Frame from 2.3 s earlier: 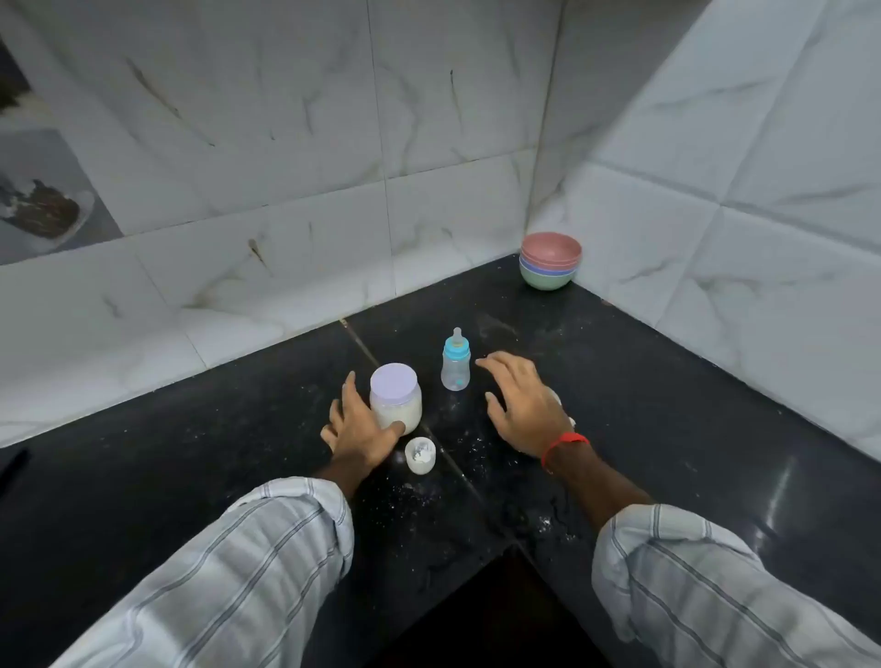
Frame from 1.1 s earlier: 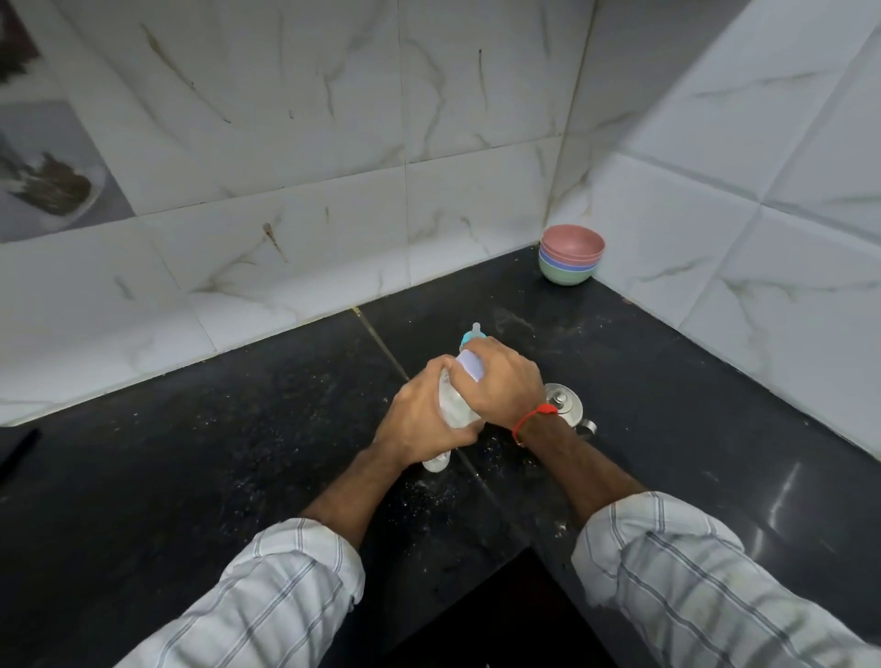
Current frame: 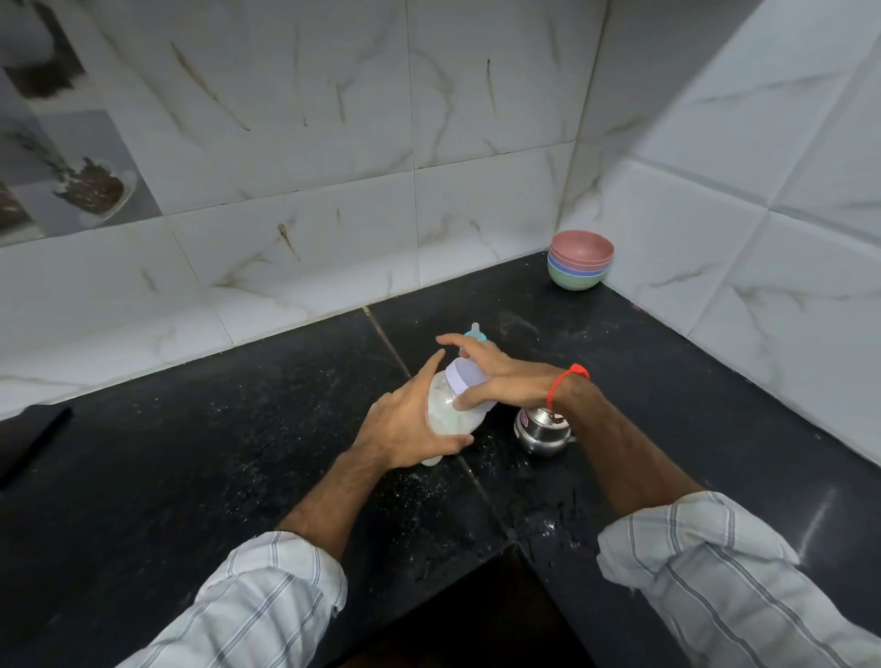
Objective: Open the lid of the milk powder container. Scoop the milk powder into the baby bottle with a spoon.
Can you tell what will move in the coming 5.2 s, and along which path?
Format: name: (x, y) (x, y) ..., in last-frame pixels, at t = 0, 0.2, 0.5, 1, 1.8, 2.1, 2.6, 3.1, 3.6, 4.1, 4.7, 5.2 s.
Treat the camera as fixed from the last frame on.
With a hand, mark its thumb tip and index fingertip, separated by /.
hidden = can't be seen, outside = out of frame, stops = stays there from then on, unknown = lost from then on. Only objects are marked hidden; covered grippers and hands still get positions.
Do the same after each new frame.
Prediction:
clear milk powder jar: (452, 408) (450, 410) (447, 409) (373, 421) (419, 455) (419, 455) (394, 443) (370, 441) (367, 442) (371, 444) (379, 444) (362, 427)
lavender jar lid: (467, 379) (467, 382) (465, 383) (453, 471) (446, 503) stops
small plastic scoop: hidden hidden hidden (387, 399) (444, 440) (440, 443) (426, 417) (441, 422) (438, 441) (440, 448) (403, 414) (373, 416)
left hand: (471, 440)/(438, 348) (469, 442)/(437, 349) (465, 442)/(437, 351) (404, 449)/(356, 390) (445, 493)/(413, 416) (446, 490)/(410, 415) (427, 476)/(381, 406) (403, 470)/(353, 405) (400, 470)/(348, 408) (403, 472)/(351, 410) (407, 472)/(361, 408) (396, 452)/(348, 402)
right hand: (450, 402)/(439, 345) (447, 396)/(444, 349) (448, 385)/(448, 357) (445, 491)/(471, 473) (434, 444)/(434, 434) (431, 451)/(439, 445) (447, 413)/(452, 423) (457, 422)/(463, 430) (452, 441)/(458, 445) (453, 447)/(455, 448) (427, 414)/(428, 415) (440, 390)/(450, 387)

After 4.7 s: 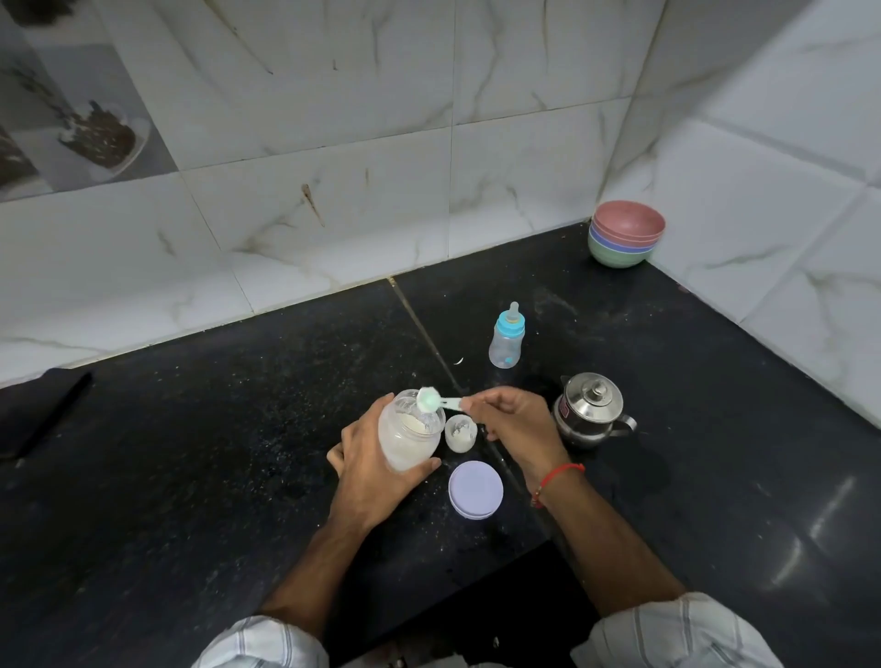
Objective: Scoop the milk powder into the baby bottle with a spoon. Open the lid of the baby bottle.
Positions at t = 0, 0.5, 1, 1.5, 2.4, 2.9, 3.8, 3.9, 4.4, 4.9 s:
clear milk powder jar: (410, 431) (392, 411) stops
small plastic scoop: (439, 402) (404, 401) stops
clear baby bottle: (505, 350) (505, 350) (500, 350) (490, 346) (493, 445) (491, 448) (475, 435) (481, 441) (456, 435) (411, 430)
blue bottle cap with nipple: (511, 321) (511, 321) (509, 321) (505, 306) (534, 418) (533, 428) (504, 420) (533, 442) (585, 423) (536, 474)
left hand: (440, 463)/(391, 393) (428, 440)/(377, 384) (433, 442)/(347, 379) (459, 397)/(412, 342) (526, 460)/(504, 414) (518, 476)/(510, 437) (507, 459)/(498, 417) (514, 464)/(505, 417) (486, 465)/(469, 427) (450, 447)/(421, 413)
right hand: (464, 404)/(465, 405) (477, 377)/(488, 374) (493, 336)/(524, 308) (481, 319)/(505, 301) (475, 409)/(487, 405) (479, 432)/(483, 409) (518, 417)/(520, 372) (506, 424)/(514, 374) (518, 405)/(550, 358) (507, 474)/(523, 436)

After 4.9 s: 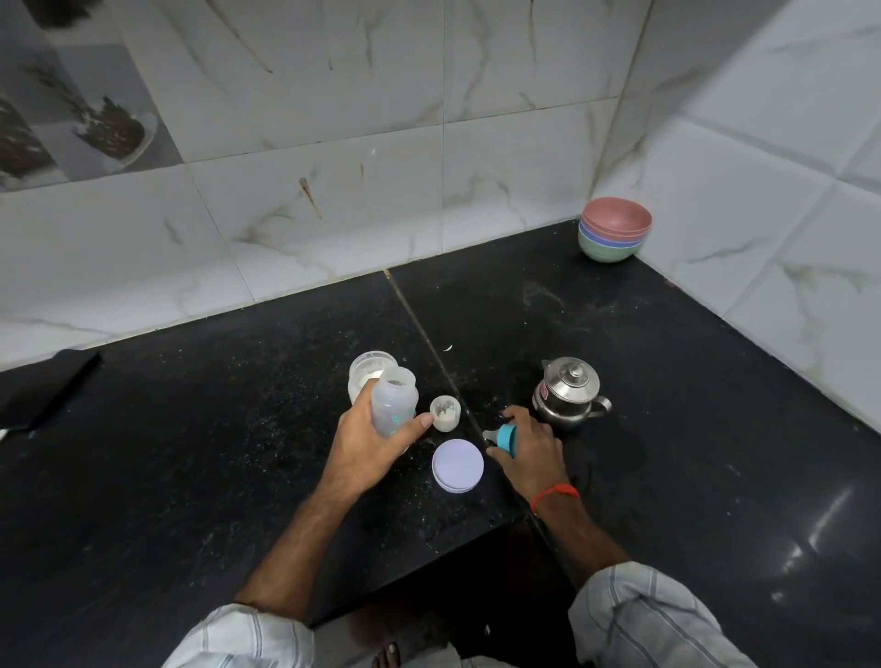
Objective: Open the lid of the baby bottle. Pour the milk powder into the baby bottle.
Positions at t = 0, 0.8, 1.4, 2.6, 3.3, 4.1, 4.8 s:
clear baby bottle: (394, 402) (389, 416) (420, 415) (459, 406) (471, 407) stops
small translucent cup: (445, 413) (444, 412) (468, 374) (477, 354) (490, 353) stops
left hand: (429, 417)/(403, 386) (427, 435)/(402, 397) (444, 428)/(425, 401) (484, 417)/(464, 385) (499, 419)/(477, 386) stops
right hand: (489, 452)/(505, 416) (438, 427)/(450, 391) (463, 399)/(461, 352) (482, 375)/(467, 347) (495, 378)/(482, 346) (499, 379)/(483, 351) (499, 383)/(485, 353)

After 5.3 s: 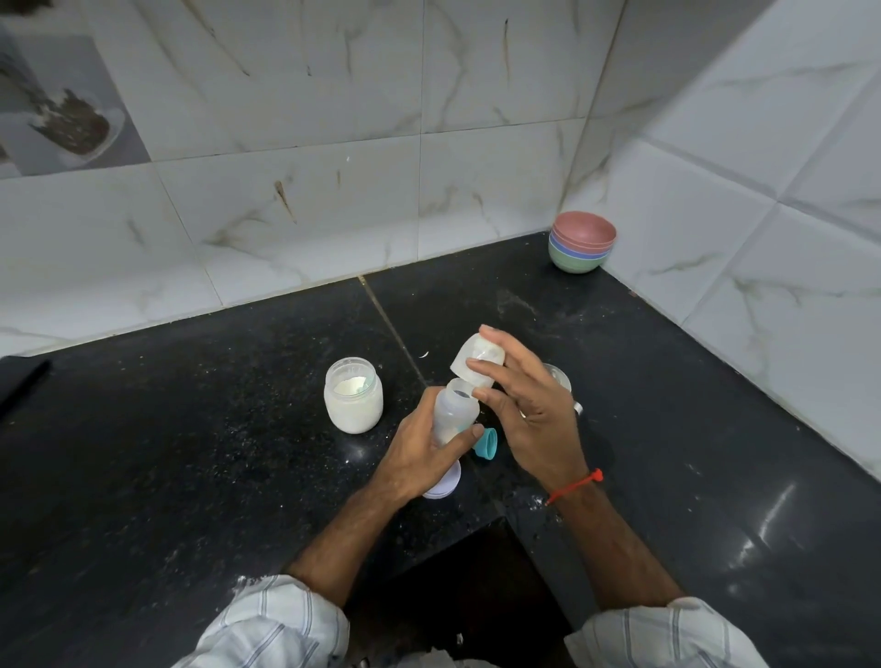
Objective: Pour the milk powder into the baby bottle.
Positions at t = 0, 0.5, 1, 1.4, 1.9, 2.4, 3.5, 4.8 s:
clear baby bottle: (454, 412) (454, 414) (456, 411) (455, 414) (455, 413) (423, 414) (393, 414) (391, 423)
small translucent cup: (478, 358) (477, 363) (482, 357) (478, 363) (488, 353) (493, 382) (441, 372) (443, 402)
left hand: (483, 424)/(460, 392) (482, 426)/(460, 393) (482, 425)/(460, 394) (483, 423)/(462, 392) (480, 427)/(459, 399) (448, 425)/(427, 395) (420, 425)/(402, 397) (417, 435)/(397, 403)
right hand: (481, 386)/(469, 359) (480, 392)/(466, 367) (484, 387)/(470, 363) (483, 390)/(468, 370) (488, 384)/(477, 362) (494, 382)/(494, 370) (431, 384)/(448, 365) (439, 419)/(443, 386)

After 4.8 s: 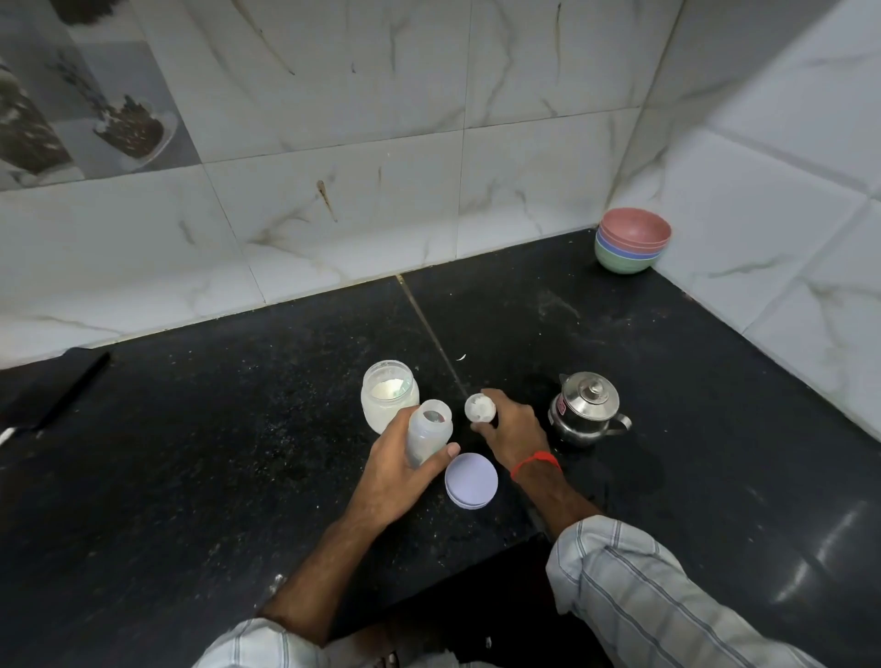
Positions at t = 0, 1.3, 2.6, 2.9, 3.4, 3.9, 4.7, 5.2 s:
clear baby bottle: (428, 432) (434, 430) (448, 431) (456, 437) (467, 435) (477, 430) (486, 429) (465, 427)
small translucent cup: (480, 409) (494, 403) (511, 383) (515, 391) (492, 386) (497, 385) (497, 385) (531, 377)
left hand: (455, 446)/(435, 412) (461, 445)/(440, 413) (475, 446)/(455, 412) (480, 453)/(465, 421) (494, 450)/(475, 414) (507, 440)/(488, 412) (519, 438)/(497, 404) (492, 442)/(472, 414)
right hand: (476, 426)/(481, 392) (498, 422)/(485, 391) (490, 378)/(506, 363) (518, 368)/(516, 373) (496, 393)/(498, 377) (497, 403)/(501, 367) (505, 403)/(495, 376) (518, 387)/(531, 364)

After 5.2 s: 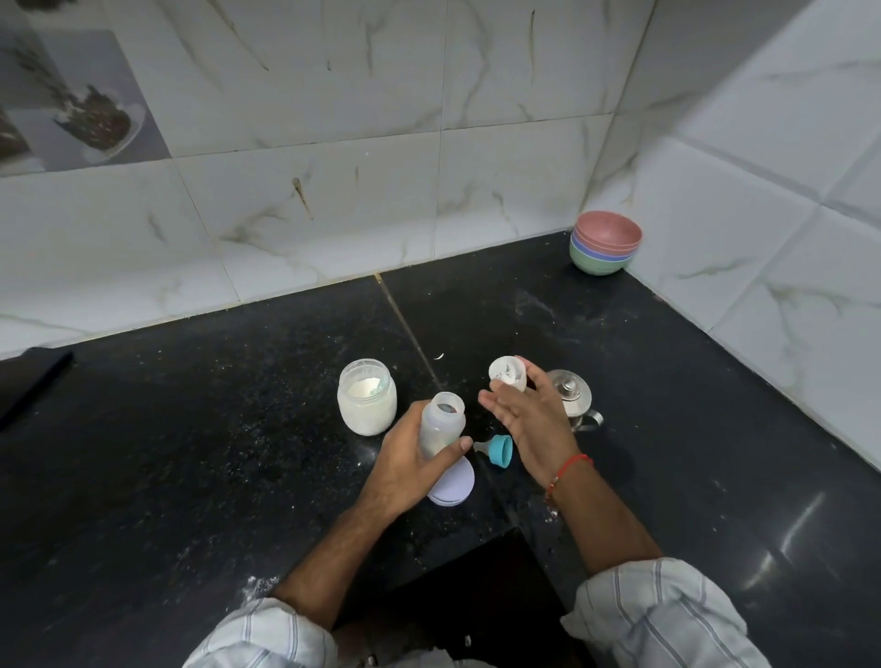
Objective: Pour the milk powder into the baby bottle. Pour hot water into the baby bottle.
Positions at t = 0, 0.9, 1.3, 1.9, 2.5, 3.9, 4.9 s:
clear baby bottle: (442, 424) (435, 421) (483, 433) (494, 443) (516, 446) stops
small translucent cup: (507, 375) (483, 400) stops
small steel kettle: (569, 398) (569, 398) (566, 404) (611, 381) (613, 404) (591, 397) (579, 400)
left hand: (468, 439)/(448, 411) (460, 435)/(441, 405) (506, 450)/(490, 420) (519, 462)/(500, 427) (547, 465)/(522, 425) stops
right hand: (494, 384)/(507, 362) (559, 371)/(569, 357) (584, 410)/(586, 429) (632, 372)/(639, 384) (605, 384)/(612, 377) (573, 377)/(567, 361) (551, 383)/(548, 364)

